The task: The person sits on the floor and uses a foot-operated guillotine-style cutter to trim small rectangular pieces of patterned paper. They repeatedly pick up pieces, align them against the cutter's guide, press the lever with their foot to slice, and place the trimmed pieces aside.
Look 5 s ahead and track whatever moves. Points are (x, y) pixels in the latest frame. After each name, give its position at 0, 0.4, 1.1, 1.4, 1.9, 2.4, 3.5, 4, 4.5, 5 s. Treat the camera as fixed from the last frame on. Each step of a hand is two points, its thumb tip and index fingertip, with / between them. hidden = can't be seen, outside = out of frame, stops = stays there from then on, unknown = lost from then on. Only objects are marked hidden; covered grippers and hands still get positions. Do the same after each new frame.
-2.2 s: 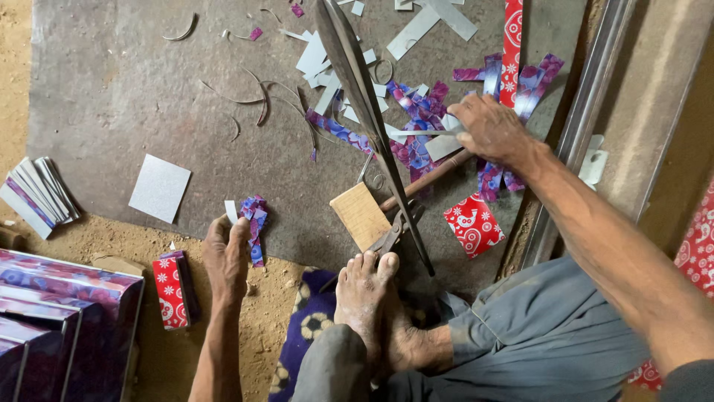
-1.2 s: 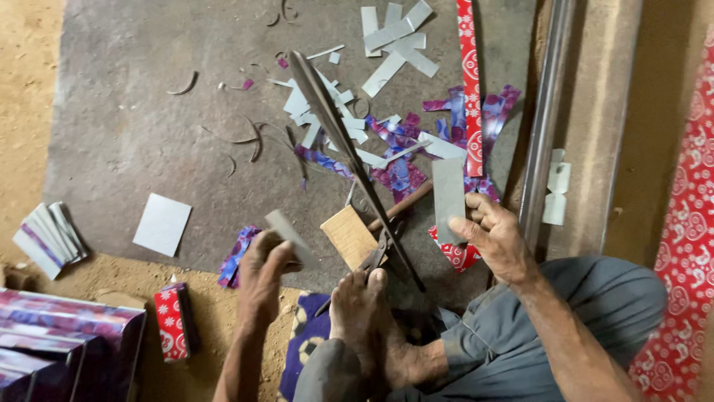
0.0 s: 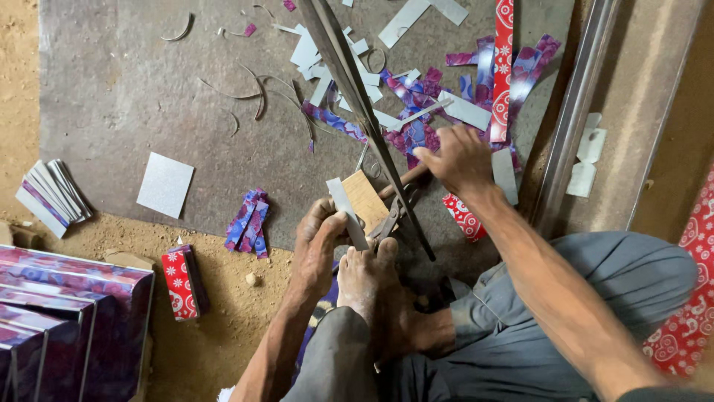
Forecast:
narrow grey template strip: (347, 212) (344, 212) (342, 210) (377, 198) (411, 194) (387, 178) (309, 20) (310, 19) (336, 77) (309, 70)
purple floral paper strip: hidden hidden (423, 111) (451, 144) (423, 188) (399, 174) outside outside (318, 36) hidden
left hand: (339, 216)/(349, 212) (338, 214)/(349, 209) (338, 213)/(346, 207) (371, 203)/(379, 191) (403, 197)/(403, 160) (381, 185)/(372, 139) (309, 35)/outside (306, 39)/outside (333, 97)/(308, 43) (271, 74)/(298, 48)
right hand: (429, 156)/(453, 142) (398, 133)/(415, 110) (423, 116)/(436, 105) (457, 144)/(457, 131) (441, 202)/(440, 174) (409, 228)/(419, 178) (414, 236)/(415, 209) (406, 219)/(403, 215) (402, 224)/(401, 213) (410, 233)/(408, 212)

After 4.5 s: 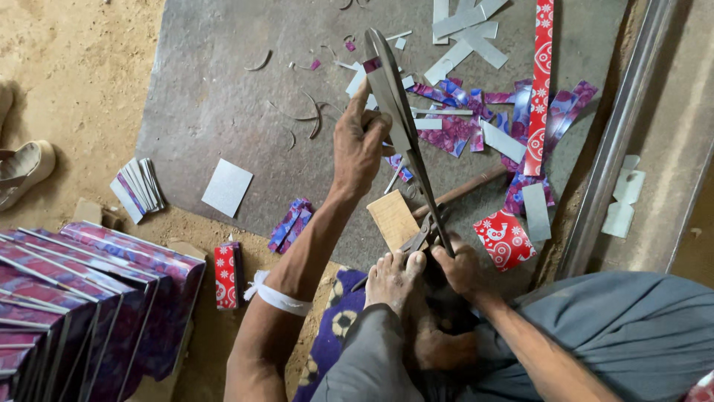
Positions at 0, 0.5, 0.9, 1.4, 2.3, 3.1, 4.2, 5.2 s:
narrow grey template strip: (387, 107) (364, 101) (369, 106) (311, 168) (305, 208) (435, 193) (334, 10) (375, 118)
large metal shears: (414, 154) (412, 149) (415, 151) (412, 147) (412, 147) (412, 147) (415, 140) (411, 149)
purple floral paper strip: (377, 74) hidden hidden hidden (291, 225) stops
long blue-purple paper strip: (398, 165) (398, 165) (398, 165) (398, 165) (375, 153) (411, 158) outside hidden
left hand: (383, 124)/(367, 79) (332, 102)/(357, 83) (346, 103)/(372, 89) (302, 173)/(304, 181) (312, 216)/(310, 214) (426, 192)/(431, 175) (305, 6)/outside (352, 113)/(377, 101)
right hand: (434, 248)/(433, 238) (441, 257)/(441, 238) (443, 265)/(442, 240) (457, 216)/(457, 207) (408, 171)/(419, 162) (464, 214)/(457, 199) (444, 246)/(458, 228) (446, 250)/(448, 243)

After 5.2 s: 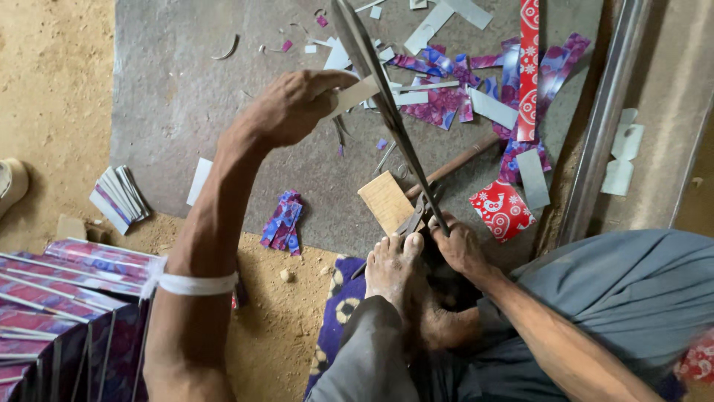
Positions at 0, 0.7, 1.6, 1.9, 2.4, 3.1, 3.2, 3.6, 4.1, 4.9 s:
narrow grey template strip: (351, 96) (286, 210) (297, 212) (317, 206) (419, 182) (409, 191) (409, 190) (403, 192) (407, 194) (306, 52)
slim blue-purple paper strip: hidden (511, 73) (513, 58) (477, 27) (424, 177) (412, 190) (412, 190) (400, 191) (387, 166) (332, 30)
left hand: (326, 93)/(351, 77) (291, 216)/(274, 205) (294, 213)/(303, 212) (314, 207)/(321, 201) (410, 184)/(415, 165) (399, 190)/(387, 157) (399, 195)/(378, 146) (391, 194)/(369, 150) (392, 199)/(364, 155) (295, 45)/(304, 28)
right hand: (441, 226)/(443, 219) (443, 139)/(463, 109) (473, 86)/(480, 72) (481, 78)/(486, 73) (453, 209)/(444, 189) (438, 236)/(430, 208) (438, 233)/(431, 207) (432, 232)/(426, 210) (441, 223)/(432, 211) (448, 238)/(447, 212)

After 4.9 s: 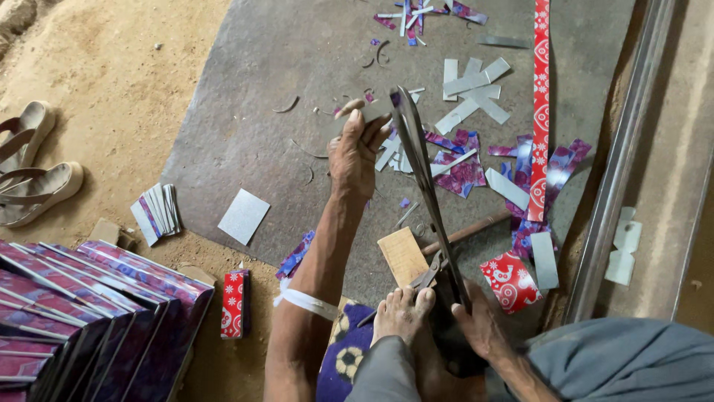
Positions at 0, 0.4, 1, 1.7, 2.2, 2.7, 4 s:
narrow grey template strip: (359, 121) (378, 167) (319, 229) (300, 254) (319, 248) (382, 246) (437, 250)
slim blue-purple paper strip: (385, 108) hidden hidden (312, 259) hidden hidden hidden
magenta floral paper strip: hidden hidden (508, 154) (511, 157) (530, 134) (533, 175) (437, 231)
left hand: (353, 114)/(361, 103) (374, 166)/(381, 155) (325, 228)/(314, 213) (301, 263)/(289, 252) (316, 255)/(321, 249) (378, 248)/(380, 241) (431, 253)/(430, 223)
right hand: (457, 304)/(457, 278) (459, 320)/(458, 299) (462, 264)/(466, 247) (477, 152)/(481, 139) (525, 137)/(534, 135) (523, 184)/(527, 174) (454, 294)/(450, 272)

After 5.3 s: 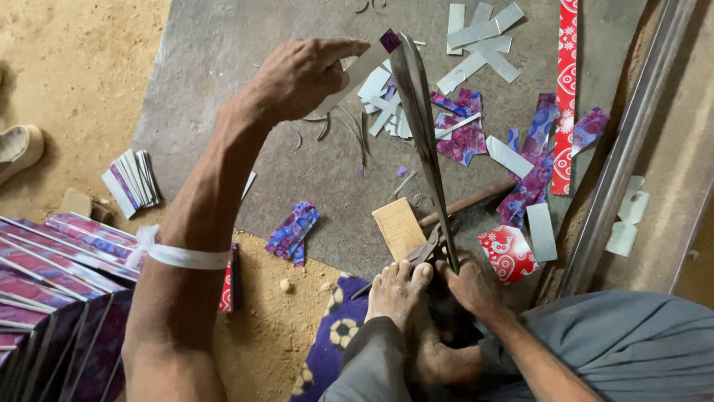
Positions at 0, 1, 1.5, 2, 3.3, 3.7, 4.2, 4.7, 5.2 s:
narrow grey template strip: (355, 76) (366, 128) (295, 224) (273, 224) (384, 207) (444, 221) (401, 226) (360, 183) (316, 40)
magenta floral paper strip: (382, 49) (321, 187) (303, 229) (293, 235) hidden hidden hidden hidden hidden
wide purple floral paper piece: (460, 140) (460, 140) (460, 140) (460, 140) (475, 156) (471, 213) (494, 242) (409, 199) (373, 46)
left hand: (338, 70)/(363, 44) (340, 138)/(350, 134) (298, 232)/(287, 225) (280, 229)/(266, 226) (379, 209)/(384, 198) (440, 220)/(444, 208) (397, 227)/(402, 213) (371, 197)/(377, 201) (342, 44)/(338, 60)
right hand: (442, 270)/(453, 259) (444, 266)/(449, 253) (465, 149)/(476, 134) (472, 100)/(476, 96) (494, 155)/(499, 139) (506, 224)/(513, 200) (514, 244)/(513, 227) (471, 253)/(477, 225) (449, 274)/(455, 252)

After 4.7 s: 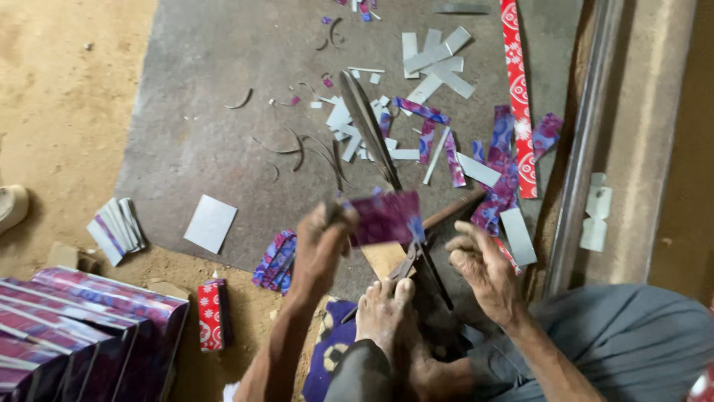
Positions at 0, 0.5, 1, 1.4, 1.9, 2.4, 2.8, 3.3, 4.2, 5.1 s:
narrow grey template strip: (332, 209) (277, 83) (307, 118) (271, 91) (302, 186) (324, 254) (331, 249) (383, 254) (322, 118) hidden
wide purple floral paper piece: (385, 219) (334, 80) (356, 122) (306, 96) (321, 118) stops
grey-backed floral paper offcut: (477, 170) (477, 170) (477, 170) (477, 170) (477, 170) (495, 141) (500, 176) (436, 241) (365, 121) (230, 117)
left hand: (344, 222)/(351, 225) (301, 84)/(300, 97) (330, 122)/(326, 136) (283, 84)/(293, 96) (325, 258)/(338, 263) (319, 257)/(334, 258) (326, 254)/(340, 253) (406, 262)/(412, 260) (339, 129)/(346, 128) (309, 192)/(324, 197)
right hand: (452, 264)/(455, 236) (437, 287)/(440, 265) (420, 277)/(419, 273) (416, 259)/(420, 263) (463, 203)/(471, 192) (483, 144)/(498, 143) (507, 169)/(511, 148) (451, 249)/(451, 234) (426, 282)/(427, 263) (447, 179)/(439, 166)

